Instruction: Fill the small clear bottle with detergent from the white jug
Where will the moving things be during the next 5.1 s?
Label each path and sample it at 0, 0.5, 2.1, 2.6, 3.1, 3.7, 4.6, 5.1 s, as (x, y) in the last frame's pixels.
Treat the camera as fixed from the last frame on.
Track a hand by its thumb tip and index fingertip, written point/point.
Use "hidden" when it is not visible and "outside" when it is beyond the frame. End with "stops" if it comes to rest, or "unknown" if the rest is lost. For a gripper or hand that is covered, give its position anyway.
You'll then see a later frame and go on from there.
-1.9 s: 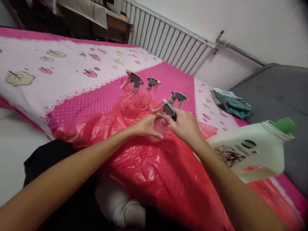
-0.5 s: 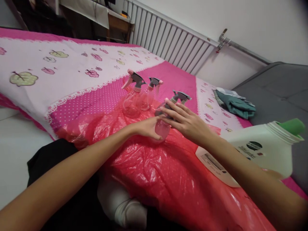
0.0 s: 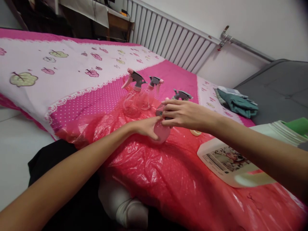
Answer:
pink spray bottle: (162, 130) (162, 131) (163, 133) (162, 133) (164, 130) (171, 126) (169, 123) (167, 121)

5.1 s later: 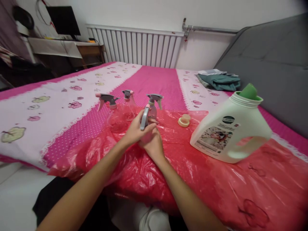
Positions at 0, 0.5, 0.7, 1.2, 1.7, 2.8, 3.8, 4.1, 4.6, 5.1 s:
pink spray bottle: (145, 128) (146, 131) (147, 130) (148, 129) (146, 130) (130, 128) (142, 108) (148, 112) (148, 115) (148, 115)
small clear green-tinted bottle: (152, 110) (152, 110) (152, 110) (152, 110) (152, 110) hidden (165, 138) (164, 138) (163, 137) hidden
grey and green spray head with tube: (154, 98) (154, 98) (154, 98) (154, 98) (154, 98) hidden (175, 122) (175, 123) (173, 121) hidden
left hand: (157, 125)/(152, 110) (149, 120)/(146, 124) (149, 122)/(146, 126) (150, 122)/(146, 126) (151, 125)/(149, 118) (133, 124)/(126, 110) (144, 101)/(142, 96) (151, 106)/(149, 103) (149, 112)/(146, 106) (146, 115)/(145, 105)

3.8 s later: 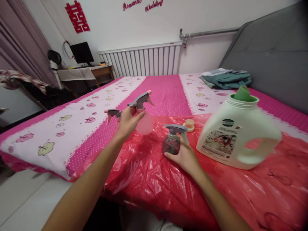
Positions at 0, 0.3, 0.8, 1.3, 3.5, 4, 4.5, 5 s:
pink spray bottle: (144, 119) (151, 121) (152, 124) (152, 123) (149, 124) stops
small clear green-tinted bottle: (171, 145) (173, 144) (174, 145) hidden (160, 145) (154, 156) (165, 154) (166, 156)
grey and green spray head with tube: (176, 130) (176, 129) (175, 128) hidden (168, 128) (167, 131) (166, 135) (166, 134)
left hand: (145, 112)/(143, 108) (153, 116)/(152, 112) (153, 121)/(150, 116) (150, 123)/(149, 115) (132, 148)/(136, 147) (154, 145)/(158, 138) (165, 139)/(166, 140) (167, 141)/(163, 140)

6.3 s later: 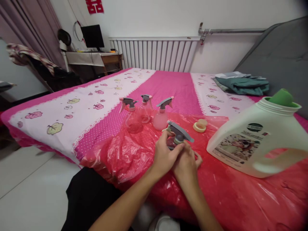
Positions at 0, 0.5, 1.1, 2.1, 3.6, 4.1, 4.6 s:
small clear green-tinted bottle: (174, 145) (178, 148) (177, 148) (178, 148) (180, 148) (174, 149) (174, 148)
grey and green spray head with tube: (180, 132) (179, 131) (180, 133) (181, 132) (175, 126) (141, 110) (140, 106)
left hand: (183, 144)/(177, 137) (184, 144)/(177, 135) (180, 146)/(181, 139) (181, 141)/(182, 137) (181, 134)/(181, 132) (158, 119)/(159, 116) (154, 115)/(150, 111)
right hand: (175, 151)/(176, 145) (178, 151)/(175, 144) (180, 149)/(177, 143) (177, 149)/(180, 143) (173, 150)/(179, 142) (166, 153)/(182, 141) (167, 153)/(182, 141)

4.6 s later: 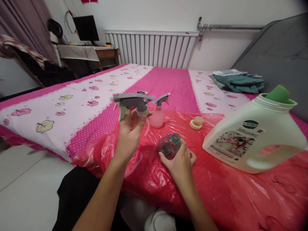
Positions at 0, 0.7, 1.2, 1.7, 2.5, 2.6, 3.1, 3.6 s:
grey and green spray head with tube: (133, 102) (149, 130) (152, 136) (153, 135) (151, 132) stops
left hand: (147, 113)/(145, 108) (146, 132)/(146, 130) (145, 135)/(146, 130) (149, 133)/(149, 130) (181, 151)/(177, 138) (180, 152)/(175, 140) (177, 147)/(175, 137) (175, 145)/(173, 132)

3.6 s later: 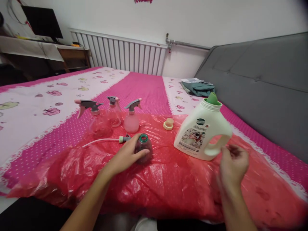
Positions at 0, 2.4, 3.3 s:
small clear green-tinted bottle: (143, 148) (140, 152) (140, 154)
white detergent jug: (202, 132) (197, 146) (196, 148)
left hand: (147, 150)/(146, 138) (138, 163)/(146, 148) (139, 162)/(144, 149)
right hand: (221, 144)/(228, 143) (201, 137)/(208, 127) (183, 143)/(189, 136)

